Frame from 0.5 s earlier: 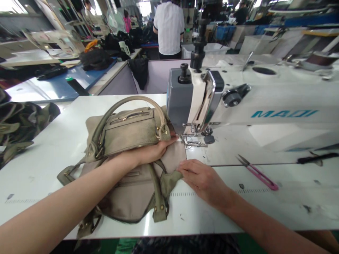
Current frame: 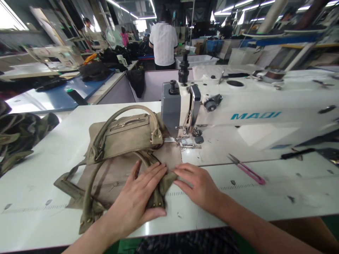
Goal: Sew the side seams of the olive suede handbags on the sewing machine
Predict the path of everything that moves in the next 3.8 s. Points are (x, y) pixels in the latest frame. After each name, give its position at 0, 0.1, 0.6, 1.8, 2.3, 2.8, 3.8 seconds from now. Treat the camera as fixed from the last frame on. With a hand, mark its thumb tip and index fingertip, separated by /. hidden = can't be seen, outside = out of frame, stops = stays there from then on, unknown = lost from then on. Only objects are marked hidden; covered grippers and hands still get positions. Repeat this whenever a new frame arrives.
olive suede handbag: (127, 162) (125, 157) (125, 158) (126, 155) (126, 156) (128, 154) (129, 152)
left hand: (163, 210)/(165, 170) (158, 197)/(161, 164) (171, 198)/(171, 200) (181, 141)/(177, 142) (180, 141)/(178, 143) (175, 142)/(174, 147) (188, 141)/(177, 146)
right hand: (175, 179)/(171, 173) (171, 179)/(168, 174) (174, 185)/(171, 192) (178, 188)/(171, 189) stops

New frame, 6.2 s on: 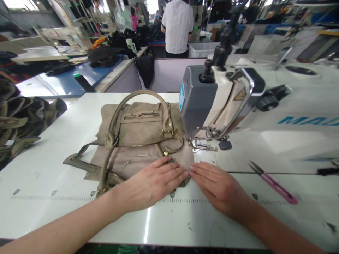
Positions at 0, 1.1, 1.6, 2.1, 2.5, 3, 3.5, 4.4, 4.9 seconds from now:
olive suede handbag: (140, 145) (141, 123) (103, 185) (94, 189) (82, 194) (28, 251) outside outside hidden
left hand: (175, 186)/(189, 176) (177, 149)/(182, 135) outside (94, 241)/(103, 235) (103, 197)/(126, 179) outside outside unknown
right hand: (202, 181)/(189, 174) (199, 170)/(190, 158) (198, 170)/(188, 159) (198, 168)/(189, 158) (178, 177)/(172, 155) (130, 203)/(96, 179) (110, 221)/(66, 201) (52, 247)/outside unknown

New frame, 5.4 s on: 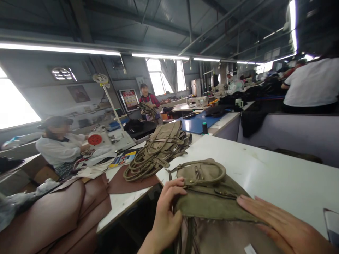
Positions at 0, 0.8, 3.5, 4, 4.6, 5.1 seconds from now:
olive suede handbag: (209, 205) (222, 214) (277, 248) (274, 246) (283, 252) (284, 242)
left hand: (182, 200)/(187, 198) (190, 210)/(200, 203) outside outside outside outside
right hand: (259, 224)/(239, 203) (271, 228)/(252, 206) outside outside unknown

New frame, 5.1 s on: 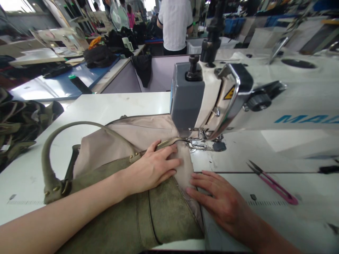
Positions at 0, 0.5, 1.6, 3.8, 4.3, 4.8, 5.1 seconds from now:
olive suede handbag: (135, 180) (135, 167) (132, 139) outside outside (29, 232) (66, 215)
left hand: (175, 168)/(183, 163) (166, 150)/(173, 147) (165, 126)/(171, 124) unknown
right hand: (208, 192)/(188, 190) (196, 190)/(186, 182) (194, 168)/(186, 156) outside outside (92, 208)/(99, 174) (97, 239)/(93, 223)

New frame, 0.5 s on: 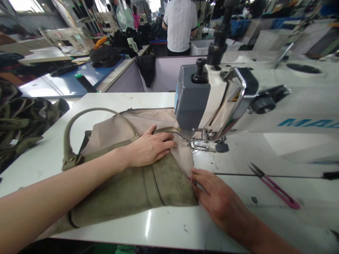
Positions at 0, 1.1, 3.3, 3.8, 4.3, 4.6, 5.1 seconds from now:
olive suede handbag: (138, 166) (136, 138) outside outside (39, 223) (72, 209) (96, 196)
left hand: (169, 150)/(175, 147) (167, 127)/(173, 125) outside outside unknown
right hand: (197, 191)/(187, 183) (196, 169)/(188, 157) outside (17, 160)/outside (98, 203)/(104, 171) (101, 233)/(97, 218) (121, 238)/(102, 214)

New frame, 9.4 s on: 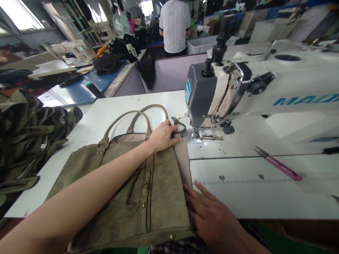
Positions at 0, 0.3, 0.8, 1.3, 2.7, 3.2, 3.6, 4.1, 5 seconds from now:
olive suede handbag: (130, 187) (140, 171) (144, 170) (144, 173) (135, 185) (132, 185) (136, 193) (135, 195) (134, 196)
left hand: (182, 140)/(176, 136) (183, 125)/(181, 125) (190, 132)/(190, 130) (190, 132)/(190, 129) unknown
right hand: (189, 218)/(177, 208) (194, 185)/(183, 178) (198, 198)/(187, 188) (197, 194)/(185, 186) (211, 194)/(189, 187) (207, 229)/(187, 213) (218, 218)/(202, 214) (206, 201)/(197, 193) (201, 213)/(187, 208)

